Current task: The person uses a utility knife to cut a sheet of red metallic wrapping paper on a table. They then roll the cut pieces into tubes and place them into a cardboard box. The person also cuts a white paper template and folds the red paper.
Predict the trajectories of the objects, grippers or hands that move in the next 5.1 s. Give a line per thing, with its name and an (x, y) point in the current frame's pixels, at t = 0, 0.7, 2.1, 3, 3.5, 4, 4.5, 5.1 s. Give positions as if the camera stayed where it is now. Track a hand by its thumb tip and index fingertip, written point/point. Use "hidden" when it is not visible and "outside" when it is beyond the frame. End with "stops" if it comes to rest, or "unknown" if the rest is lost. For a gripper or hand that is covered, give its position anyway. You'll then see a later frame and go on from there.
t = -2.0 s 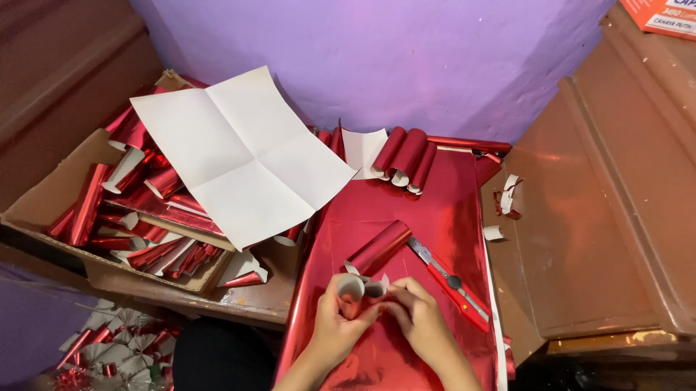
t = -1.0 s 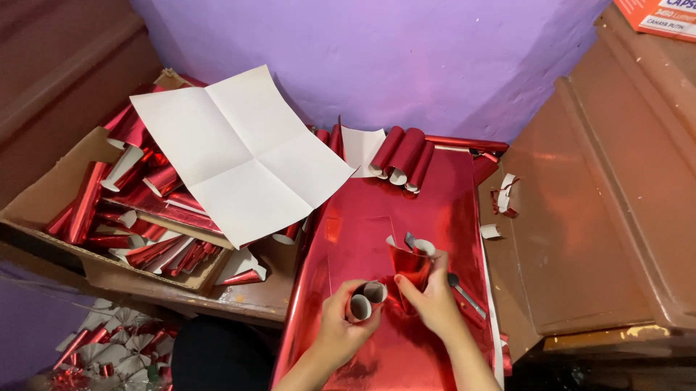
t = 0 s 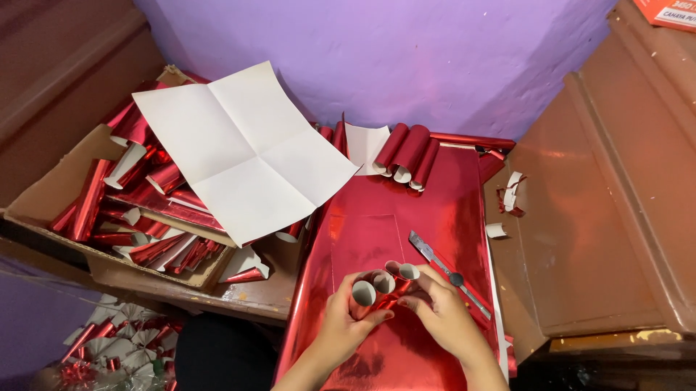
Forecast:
bunch of red foil tubes: (371, 292) (372, 292) (398, 198) (418, 160) (420, 168) (421, 168) (425, 164) (332, 138)
left hand: (390, 318)/(378, 278) (388, 316)/(376, 279) (409, 204)/(382, 196) (415, 165)/(412, 162) (401, 143)/(379, 147) (417, 160)/(399, 162) (409, 154)/(399, 150) (296, 138)/(287, 134)
right hand: (408, 302)/(393, 272) (408, 306)/(393, 281) (417, 234)/(409, 229) (428, 181)/(438, 177) (452, 149)/(456, 166) (420, 157)/(429, 169) (427, 159)/(432, 169) (321, 135)/(326, 139)

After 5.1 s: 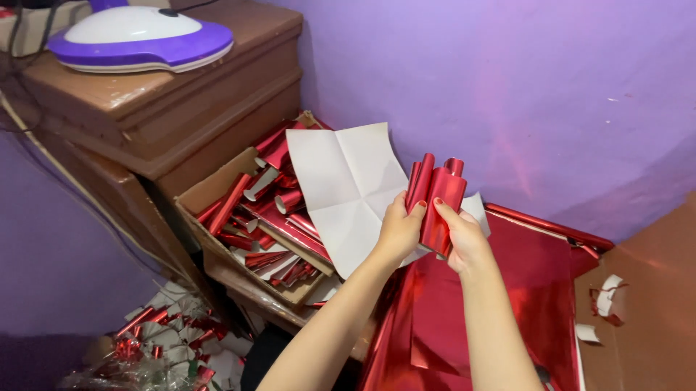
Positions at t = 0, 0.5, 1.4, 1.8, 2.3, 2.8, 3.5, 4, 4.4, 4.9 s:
creased red foil sheet with white back: (361, 199) (361, 199) (361, 199) (361, 199) (361, 199) (431, 227) (493, 306) (514, 330) (508, 314) (508, 314)
bunch of red foil tubes: (435, 201) (349, 184) (321, 177) (301, 152) (307, 163) stops
small red foil sheet: (506, 377) (506, 377) (506, 377) (506, 377) (506, 377) (506, 377) (506, 377) (506, 377) (506, 377) outside
left hand: (431, 203)/(414, 194) (333, 188)/(321, 183) (313, 179)/(306, 169) (291, 136)/(270, 128) (324, 183)/(319, 163) (385, 217)/(373, 203) (430, 327)/(405, 285) (444, 389)/(460, 338) (418, 390)/(429, 382) outside
right hand: (441, 201)/(441, 204) (347, 185)/(370, 186) (316, 176)/(341, 170) (331, 126)/(340, 145) (389, 170)/(385, 160) (493, 336)/(502, 297) outside/(566, 365) (519, 389)/(528, 387) outside outside

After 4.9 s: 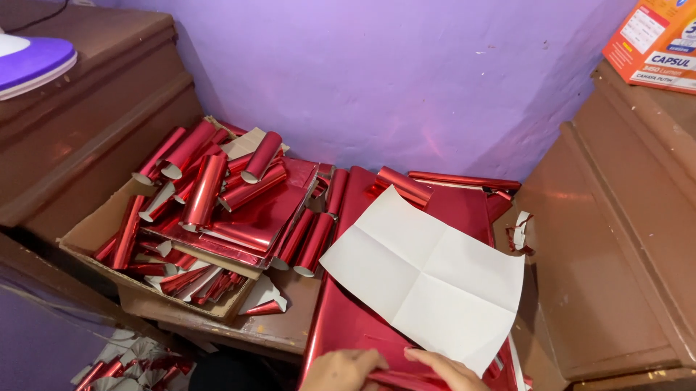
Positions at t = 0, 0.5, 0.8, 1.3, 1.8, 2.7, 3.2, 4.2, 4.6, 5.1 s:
red utility knife: (445, 302) (445, 302) (445, 302) (445, 302) (445, 302) (445, 302) (445, 302) (445, 302) (455, 304) (466, 307)
creased red foil sheet with white back: (421, 272) (421, 272) (421, 272) (421, 272) (421, 272) (421, 272) (421, 272) (406, 290) (408, 290) (374, 305)
curled red foil piece with white back: (403, 186) (403, 186) (403, 186) (409, 186) (421, 180) (300, 137) stops
small red foil sheet: (397, 377) (398, 313) (372, 276) (387, 204) (375, 193) (206, 147) (252, 150) stops
left hand: (375, 375)/(376, 363) (395, 370)/(393, 308) (372, 302)/(365, 256) (381, 219)/(364, 195) (379, 202)/(356, 186) (223, 143)/(163, 147) (313, 191)/(308, 170) (424, 383)/(404, 315) (391, 370)/(382, 297) (303, 334)/(318, 317)
right hand: (425, 377)/(406, 355) (438, 314)/(434, 310) (419, 280)/(405, 267) (425, 208)/(427, 192) (421, 194)/(432, 188) (284, 152)/(298, 131) (463, 233)/(464, 217) (481, 349)/(502, 318) (434, 323)/(453, 287) (439, 325)/(446, 299)

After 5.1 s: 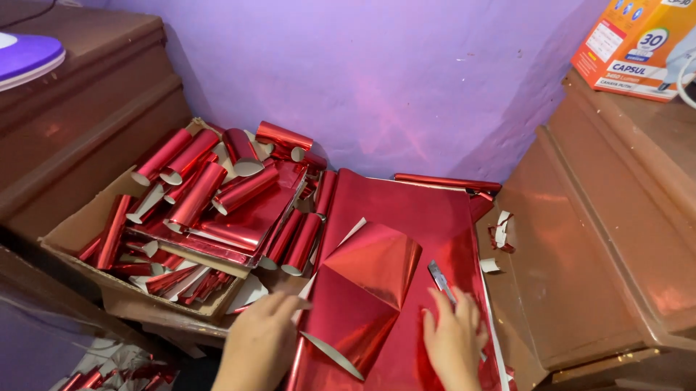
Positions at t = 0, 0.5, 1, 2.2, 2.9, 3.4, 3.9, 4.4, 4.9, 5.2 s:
red utility knife: (449, 299) (455, 319) (435, 371) (429, 369) (429, 372) (430, 379) (433, 378) (438, 374) (438, 366) (435, 349)
creased red foil sheet with white back: (359, 291) (364, 266) (358, 254) (362, 255) (351, 266) stops
left hand: (290, 325)/(305, 308) (389, 299)/(386, 270) (399, 296)/(392, 265) (400, 293)/(392, 263) (394, 320)/(384, 289) (399, 317)/(394, 287) stops
right hand: (424, 318)/(431, 292) (452, 342)/(464, 320) outside/(442, 363) (431, 390)/(437, 360) outside/(430, 355) outside/(434, 363) outside/(436, 363) outside/(438, 363) outside/(437, 354) (437, 373)/(432, 339)

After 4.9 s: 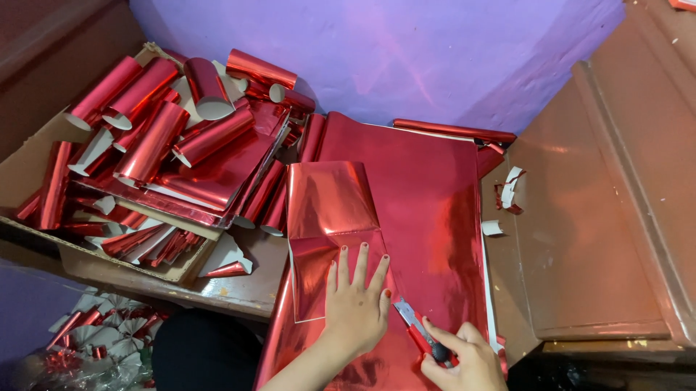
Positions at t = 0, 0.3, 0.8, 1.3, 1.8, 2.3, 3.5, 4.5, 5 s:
red utility knife: (426, 337) (424, 322) (422, 336) (419, 329) (417, 309) (415, 289) (414, 306) (406, 267) (408, 261)
creased red foil sheet with white back: (335, 234) (334, 234) (342, 233) (341, 231) (340, 230) (342, 231) (339, 253) (339, 252) (343, 255)
left hand: (388, 291)/(382, 256) (388, 290)/(382, 256) (381, 277)/(378, 267) (381, 277)/(380, 243) (380, 276)/(379, 243) (382, 275)/(376, 241) (383, 261)/(388, 231) (382, 256)/(382, 222) (388, 261)/(382, 209)
right hand: (429, 363)/(427, 326) (425, 347)/(422, 311) (425, 360)/(420, 321) (415, 344)/(419, 317) (413, 322)/(416, 298) (409, 299)/(416, 278) (410, 320)/(416, 296) (404, 278)/(411, 257) (404, 269)/(411, 248)

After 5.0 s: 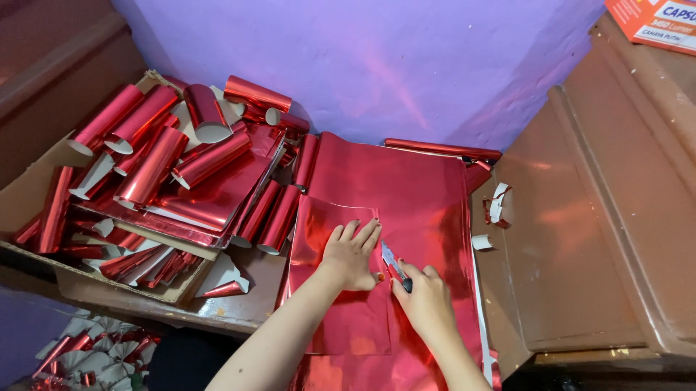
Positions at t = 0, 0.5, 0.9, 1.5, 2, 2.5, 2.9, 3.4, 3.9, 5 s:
red utility knife: (400, 275) (399, 271) (395, 260) (391, 230) (417, 241) (415, 246) (415, 246) (415, 246) (422, 252) (413, 326)
creased red foil sheet with white back: (337, 272) (339, 271) (338, 272) (335, 271) (345, 277) (354, 280) (351, 296) (358, 289) (358, 280) (359, 253)
left hand: (381, 275)/(374, 225) (379, 279)/(375, 223) (381, 275)/(373, 224) (379, 276)/(373, 224) (386, 274)/(369, 244) (341, 378)/(354, 276) (328, 293)/(328, 294) (348, 299)/(361, 284) (355, 287)/(373, 271) (360, 268)/(355, 240)
right hand: (397, 283)/(403, 262) (395, 278)/(404, 256) (389, 266)/(395, 253) (387, 238)/(395, 226) (401, 271)/(417, 244) (409, 364)/(406, 304) (408, 293)/(419, 262) (413, 292)/(415, 266) (423, 279)/(442, 249) (420, 345)/(414, 316)

